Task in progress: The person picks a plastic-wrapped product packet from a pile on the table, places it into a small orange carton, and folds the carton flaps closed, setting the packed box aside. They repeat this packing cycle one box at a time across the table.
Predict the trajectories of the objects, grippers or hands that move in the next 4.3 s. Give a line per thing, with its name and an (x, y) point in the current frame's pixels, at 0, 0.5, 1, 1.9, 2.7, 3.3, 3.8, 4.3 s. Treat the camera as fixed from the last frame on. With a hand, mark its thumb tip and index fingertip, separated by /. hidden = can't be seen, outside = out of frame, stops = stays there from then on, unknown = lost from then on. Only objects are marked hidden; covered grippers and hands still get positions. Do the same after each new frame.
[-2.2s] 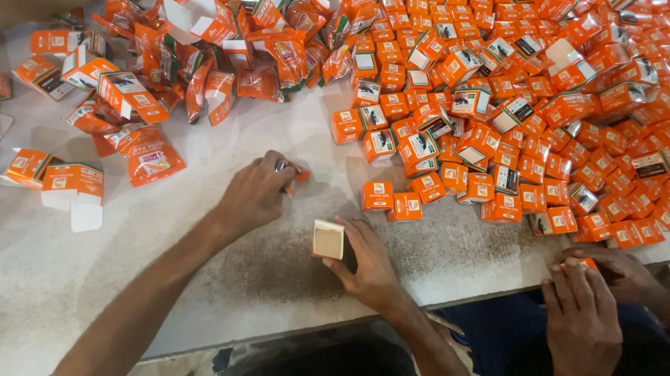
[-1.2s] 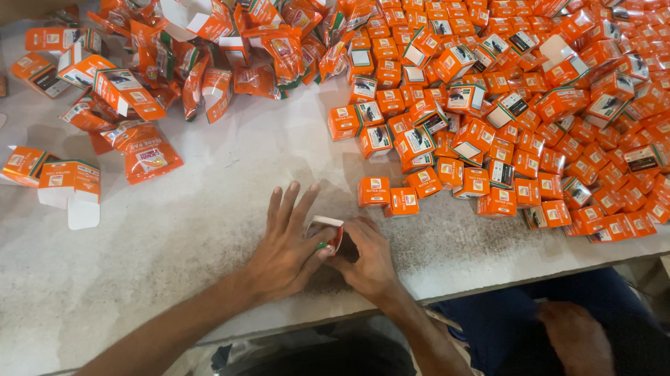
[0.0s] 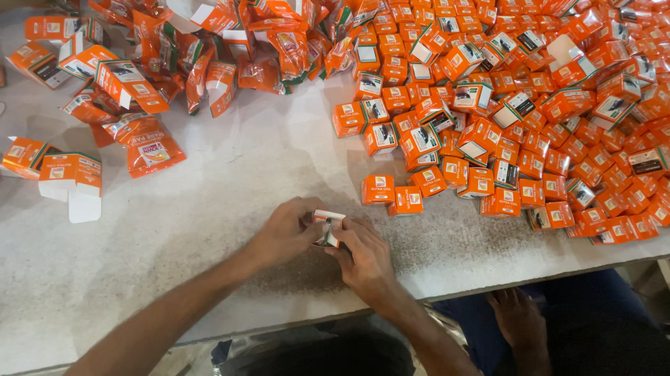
small orange carton: (328, 229) (327, 236) (327, 243) (371, 156) (376, 153) stops
small orange carton: hidden hidden hidden outside (316, 211) (320, 204) (319, 204) (316, 212)
orange plastic-wrapped packet: (261, 75) (261, 75) (261, 75) (261, 75) (277, 129) (320, 219) (317, 213) (314, 214)
left hand: (324, 228)/(327, 220) (323, 249)/(325, 237) (305, 273)/(314, 258) (230, 7)/outside (283, 144)/(285, 118) (310, 238)/(324, 212) (316, 214)/(306, 184) (311, 208)/(301, 195)
right hand: (327, 249)/(335, 232) (330, 249)/(347, 229) (327, 251)/(343, 213) (361, 177)/(390, 142) (319, 233)/(326, 197) (329, 231)/(327, 202) (320, 233)/(326, 203) (320, 238)/(339, 189)

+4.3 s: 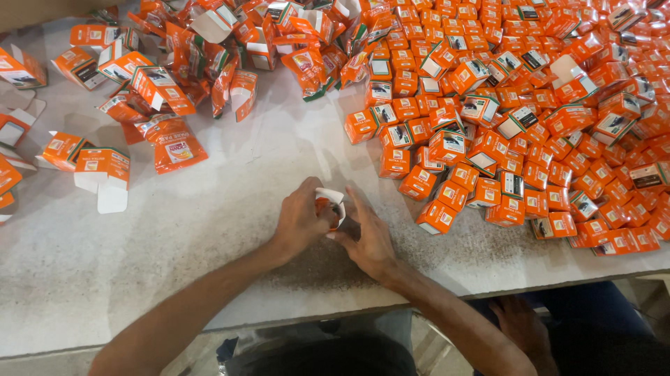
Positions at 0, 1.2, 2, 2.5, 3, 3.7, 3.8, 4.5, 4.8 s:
small orange carton: (329, 212) (332, 212) (368, 156) stops
small orange carton: hidden hidden (144, 225) (320, 234) (310, 216) (310, 222) (311, 222) (314, 216) (317, 215)
orange plastic-wrapped packet: (175, 145) (175, 145) (175, 145) (175, 145) (175, 145) (179, 135) (201, 164) (312, 219) (316, 222)
left hand: (325, 207)/(316, 194) (318, 228)/(333, 212) (180, 223)/(132, 194) (308, 261)/(314, 218) (227, 148)/(187, 114) (185, 137)/(169, 129) (211, 174)/(188, 167) (316, 240)/(318, 214) (313, 226)/(316, 215)
right hand: (332, 235)/(352, 190) (338, 230)/(347, 209) (338, 209)/(353, 178) (326, 241)/(310, 216) (312, 233)/(316, 195) (310, 246)/(317, 210) stops

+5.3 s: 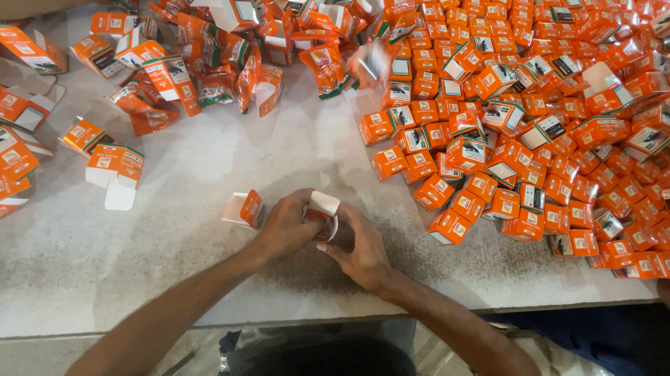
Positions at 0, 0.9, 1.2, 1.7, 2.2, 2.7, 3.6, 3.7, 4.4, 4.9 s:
small orange carton: (322, 219) (319, 229) (322, 225) (324, 227) (394, 158) stops
small orange carton: (244, 209) (244, 209) (244, 209) (244, 209) (300, 212) (296, 222) (315, 225) (314, 227) (312, 224) (317, 229)
orange plastic-wrapped packet: (142, 108) (142, 108) (142, 108) (142, 108) (142, 108) (177, 127) (317, 236) (316, 235) (309, 226) hidden
left hand: (320, 222)/(323, 208) (317, 249)/(324, 224) (316, 242)/(318, 232) (297, 259)/(308, 240) (305, 242)/(305, 215) (194, 143)/(154, 108) (315, 244)/(312, 220) (312, 236)/(312, 217) (295, 225)/(314, 214) (313, 239)/(319, 219)
right hand: (320, 247)/(335, 209) (330, 242)/(338, 220) (326, 241)/(340, 223) (318, 242)/(325, 202) (303, 254)/(314, 199) (304, 246)/(310, 206) (319, 241)/(321, 209) (316, 243)/(321, 210) (319, 244)/(316, 222) (320, 245)/(329, 226)

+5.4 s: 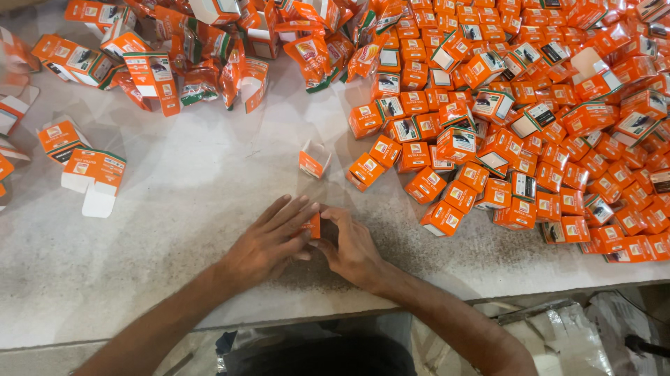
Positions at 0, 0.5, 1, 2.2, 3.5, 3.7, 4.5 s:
small orange carton: (312, 225) (435, 114) hidden hidden hidden hidden hidden
small orange carton: (314, 159) (313, 158) (316, 201) (309, 210) (307, 216) (309, 218) (312, 220)
orange plastic-wrapped packet: (199, 86) (199, 86) (199, 86) (309, 219) hidden hidden hidden
left hand: (305, 253)/(306, 233) (326, 176)/(312, 136) (251, 122)/(237, 75) (304, 236)/(311, 211) (307, 205)/(311, 197) (306, 237)/(314, 214) (295, 252)/(295, 237)
right hand: (315, 242)/(326, 213) (369, 182)/(423, 147) (311, 236)/(319, 184) (307, 238)/(314, 208) (319, 235)/(316, 209) (319, 237)/(327, 211) (318, 235)/(327, 203)

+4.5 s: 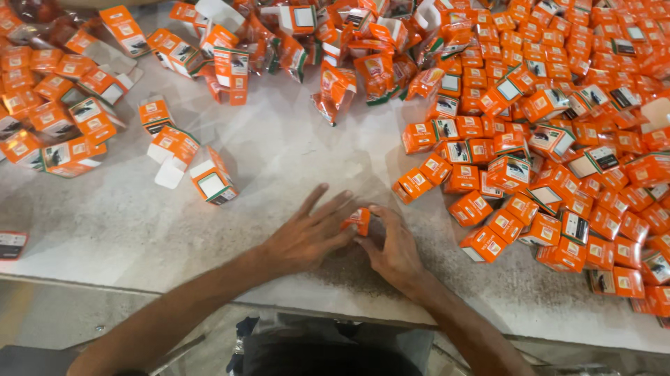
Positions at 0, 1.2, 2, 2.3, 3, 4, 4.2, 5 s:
small orange carton: (173, 149) (357, 206) (363, 214) (364, 205) (359, 210) (362, 218) (363, 222) (423, 178)
orange plastic-wrapped packet: (327, 102) (338, 95) (361, 216) (365, 212) (358, 210) hidden hidden hidden
left hand: (338, 246)/(341, 233) (341, 112)/(333, 88) (355, 236)/(367, 215) (361, 213)/(362, 189) (347, 210)/(362, 203) (355, 228)/(362, 217) (351, 239)/(359, 225) (289, 188)/(269, 152)
right hand: (360, 236)/(376, 207) (358, 226)/(372, 197) (361, 234)/(369, 211) (356, 232)/(368, 208) (360, 231)/(367, 208) (359, 232)/(384, 210) (362, 233)/(386, 208) (409, 195)/(444, 167)

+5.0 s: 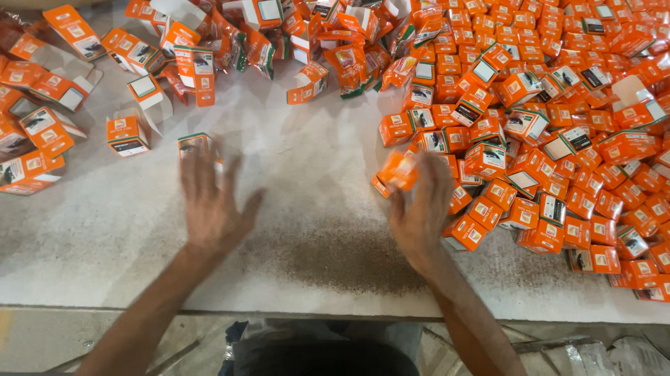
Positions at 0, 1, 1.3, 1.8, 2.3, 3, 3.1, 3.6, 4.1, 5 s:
small orange carton: (400, 170) (460, 119) stops
small orange carton: (198, 153) (329, 209) (334, 208) (338, 205) (335, 206) (339, 209) (336, 208) (337, 215) (341, 213) (341, 210)
orange plastic-wrapped packet: (259, 53) (269, 83) (283, 161) (338, 210) (334, 208) hidden hidden hidden hidden hidden
left hand: (262, 190)/(236, 154) (276, 102)/(283, 68) (283, 173)/(286, 154) (327, 226)/(339, 202) (336, 211)/(334, 200) (333, 200)/(328, 203) (331, 204)/(330, 205) (331, 234)/(337, 215) (329, 226)/(338, 214) (324, 231)/(337, 209)
right hand: (385, 189)/(417, 160) (336, 228)/(336, 188) (331, 232)/(343, 197) (332, 235)/(342, 202) (338, 233)/(352, 193) (340, 230)/(345, 207) (339, 231)/(344, 208) (343, 232)/(361, 203) (337, 228)/(361, 206) (348, 224)/(345, 195)

